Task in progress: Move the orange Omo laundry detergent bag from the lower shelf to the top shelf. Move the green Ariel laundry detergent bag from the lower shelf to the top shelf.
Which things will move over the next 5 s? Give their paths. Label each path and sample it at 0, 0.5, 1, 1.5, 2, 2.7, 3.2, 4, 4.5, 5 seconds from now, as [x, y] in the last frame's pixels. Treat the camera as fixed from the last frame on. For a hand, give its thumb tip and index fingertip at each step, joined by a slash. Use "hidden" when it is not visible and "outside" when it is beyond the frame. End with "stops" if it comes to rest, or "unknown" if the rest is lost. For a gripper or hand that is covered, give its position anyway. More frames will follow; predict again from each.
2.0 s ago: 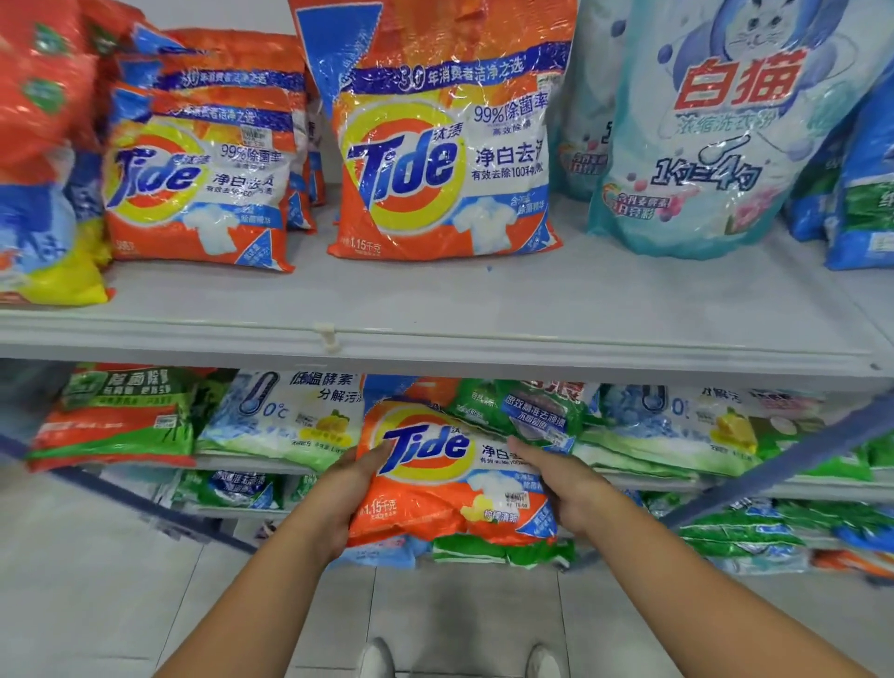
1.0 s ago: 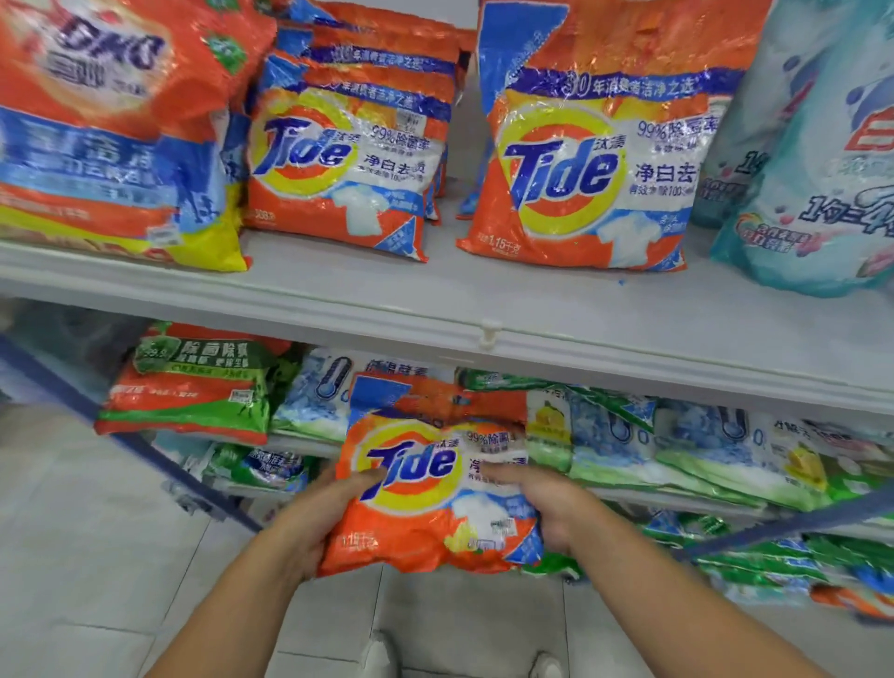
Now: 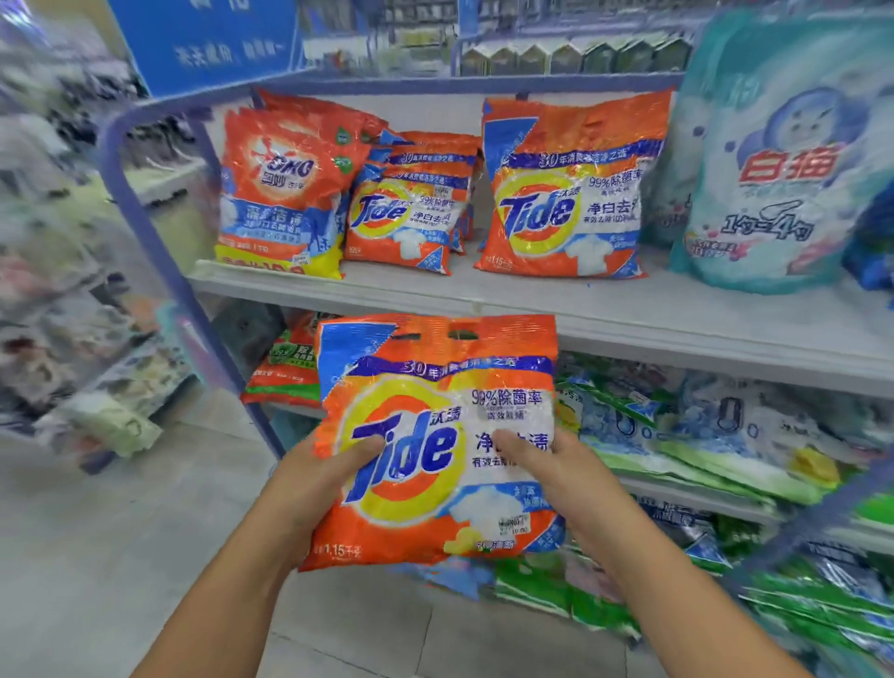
orange Tide detergent bag: [436, 445] [441, 252] [547, 226] [550, 229] stops
green and white Ariel bag: [576, 380] [576, 380] [576, 380] [576, 380] [576, 380] [576, 380] [528, 382] [521, 422] [500, 438] [504, 448]
green and white Ariel bag: [629, 394] [629, 394] [629, 394] [629, 394] [629, 394] [629, 394] [621, 401] [624, 425] [604, 437] [650, 459]
left hand: [386, 437]/[380, 430] [391, 249]/[390, 243] [524, 217]/[484, 177] [525, 231]/[471, 179] [527, 340]/[513, 293] [524, 394]/[502, 375] [518, 375]/[496, 401] [514, 418]/[511, 431] [495, 434]/[484, 427] [502, 448]/[489, 434]
right hand: [498, 433]/[495, 421] [500, 241]/[501, 233] [589, 225]/[632, 201] [597, 237]/[636, 227] [605, 357]/[632, 312] [612, 429]/[639, 407] [633, 400]/[655, 425] [632, 452]/[639, 454] [603, 449]/[601, 456] [659, 471]/[671, 469]

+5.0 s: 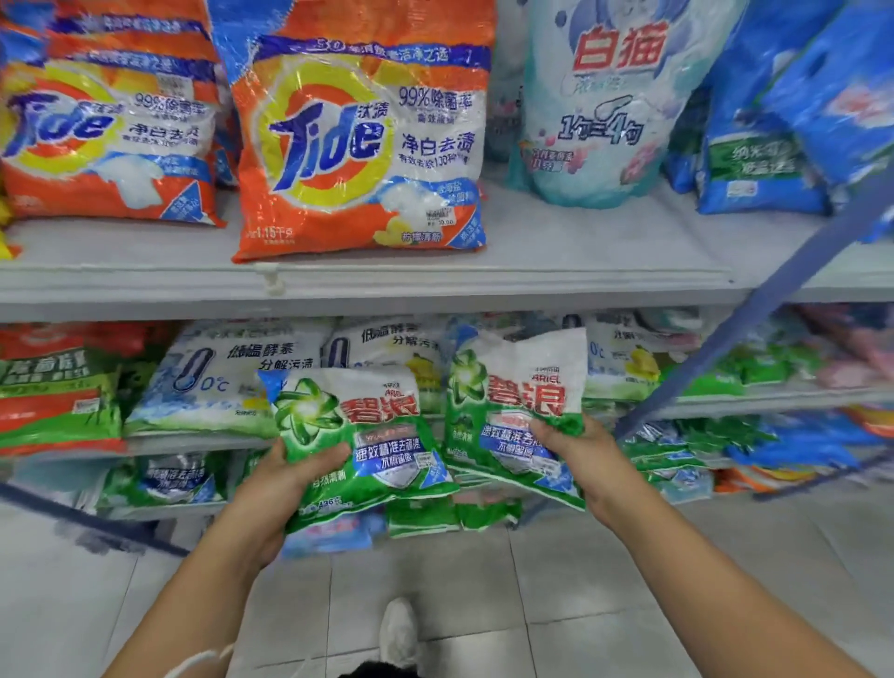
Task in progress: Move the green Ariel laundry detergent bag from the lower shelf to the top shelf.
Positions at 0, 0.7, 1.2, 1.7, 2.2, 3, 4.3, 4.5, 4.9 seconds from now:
green and white Ariel bag: [356, 445] [886, 503] outside outside [817, 189] [846, 191] stops
green and white Ariel bag: [517, 412] outside outside outside outside outside stops
left hand: [352, 449]/[335, 429] outside/[807, 453] outside outside [814, 184]/[766, 123] outside outside outside outside
right hand: [526, 421]/[537, 415] outside outside outside outside outside outside outside outside

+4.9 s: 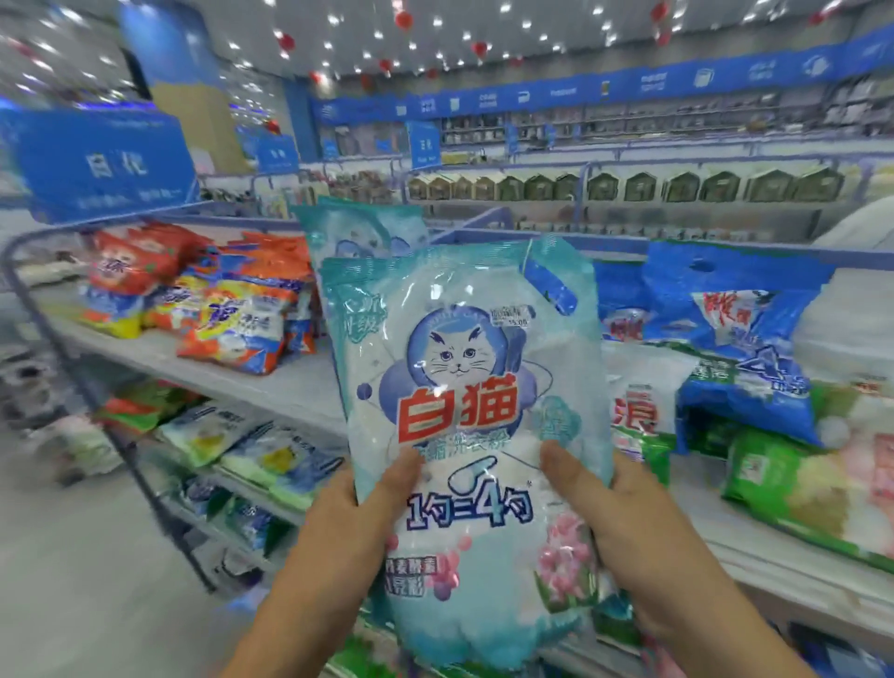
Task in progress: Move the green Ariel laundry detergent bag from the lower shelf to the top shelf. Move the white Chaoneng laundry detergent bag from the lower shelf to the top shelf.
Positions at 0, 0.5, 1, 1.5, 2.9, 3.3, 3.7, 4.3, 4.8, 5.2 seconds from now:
teal White Cat detergent pouch: [472, 447] [170, 432] [222, 354] [320, 290] [378, 321] stops
white and green lemon detergent bag: [397, 510] [397, 510] [397, 510] [397, 510] [397, 510] [397, 510] [397, 510] [393, 504] [355, 488] [331, 491]
left hand: [419, 464]/[433, 461] [51, 418]/[101, 412] [139, 346]/[160, 337] [264, 290]/[281, 290] [263, 410]/[287, 391] [259, 473]/[280, 445] [305, 477]/[321, 456] [357, 474]/[356, 482] [311, 469]/[320, 466] [284, 473]/[295, 477]
right hand: [550, 447]/[524, 455] [203, 428]/[203, 456] [255, 341]/[251, 355] [319, 283]/[327, 291] [284, 431]/[322, 403] [271, 488]/[304, 452] [326, 482]/[365, 465] [363, 494]/[408, 500] [359, 484]/[398, 479] [343, 477]/[390, 499]

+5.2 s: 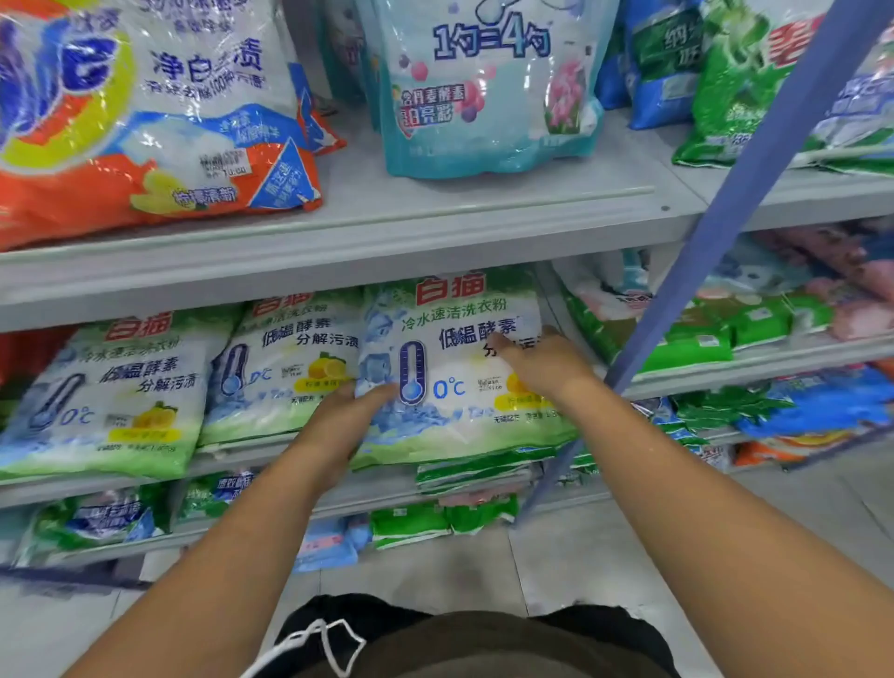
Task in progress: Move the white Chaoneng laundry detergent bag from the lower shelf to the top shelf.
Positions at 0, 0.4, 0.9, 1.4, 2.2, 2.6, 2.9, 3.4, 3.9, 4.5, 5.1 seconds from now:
white and green lemon detergent bag: [454, 366] [447, 344] [439, 352] [458, 349] stops
white and green lemon detergent bag: [119, 396] [119, 396] [119, 396] [119, 396] [123, 398] [159, 384] [274, 355] [288, 371] [278, 375] stops
left hand: [402, 376]/[384, 380] [394, 334]/[382, 324] [401, 373]/[385, 328] [244, 442]/[241, 399] [66, 401]/[42, 431] [95, 385]/[108, 399] [181, 341]/[189, 332] [272, 352]/[268, 311] [341, 354]/[329, 308] [368, 378]/[363, 337] [297, 374]/[279, 328]
right hand: [491, 333]/[540, 332] [486, 283]/[522, 264] [473, 335]/[501, 303] [387, 379]/[404, 340] [141, 397]/[217, 383] [161, 328]/[198, 334] [319, 318]/[347, 313] [334, 332]/[362, 345] [436, 314]/[473, 288] [368, 387]/[384, 349] [399, 356]/[429, 309]

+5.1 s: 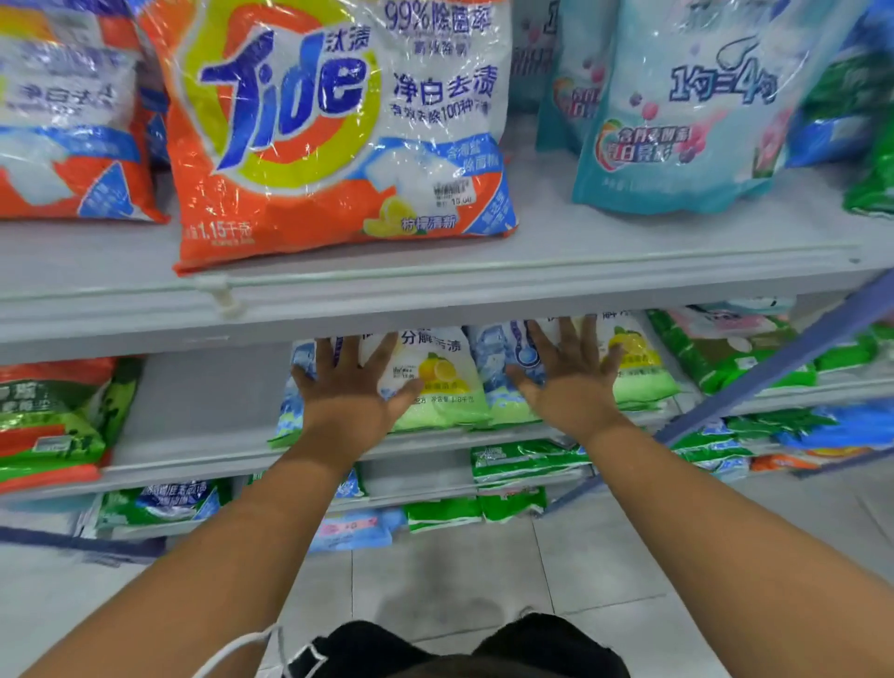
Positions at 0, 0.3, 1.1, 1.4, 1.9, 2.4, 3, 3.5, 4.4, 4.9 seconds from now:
left hand: [418, 379]/[391, 330] [424, 387]/[396, 349] [708, 469]/[670, 379] outside outside outside outside outside outside outside
right hand: [509, 366]/[533, 319] [517, 383]/[530, 339] [773, 457]/[764, 385] outside outside outside outside outside outside outside

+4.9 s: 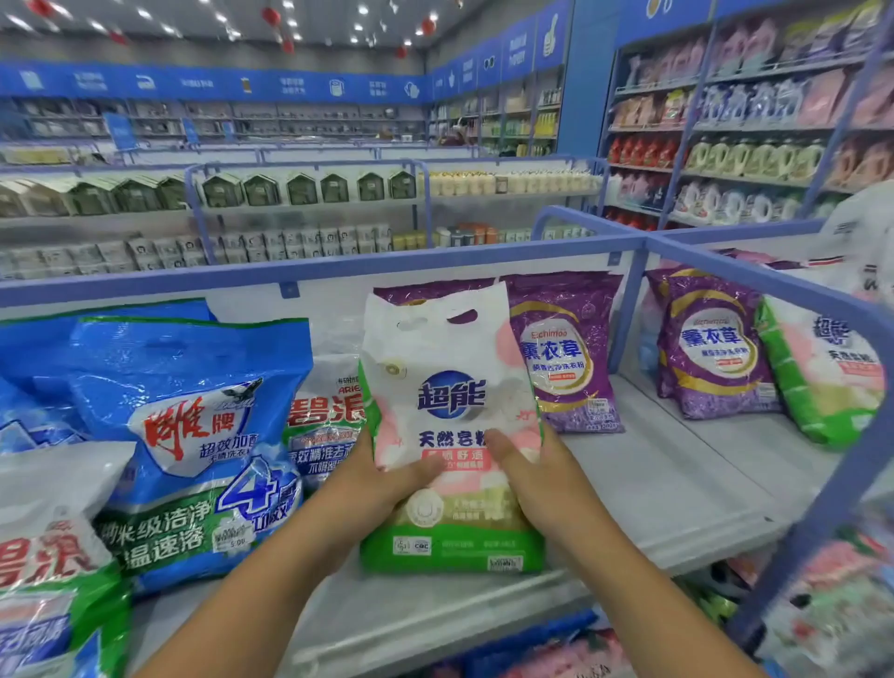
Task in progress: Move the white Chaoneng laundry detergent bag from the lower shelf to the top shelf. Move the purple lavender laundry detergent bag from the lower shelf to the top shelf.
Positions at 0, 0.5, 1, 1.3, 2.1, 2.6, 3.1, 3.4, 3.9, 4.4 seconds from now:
white Chaoneng soap powder bag: [450, 431] [375, 545] outside outside outside outside outside stops
left hand: [447, 466]/[425, 425] [356, 665]/[328, 566] unknown
right hand: [488, 427]/[494, 417] [448, 484]/[429, 476] outside outside outside outside outside outside outside outside

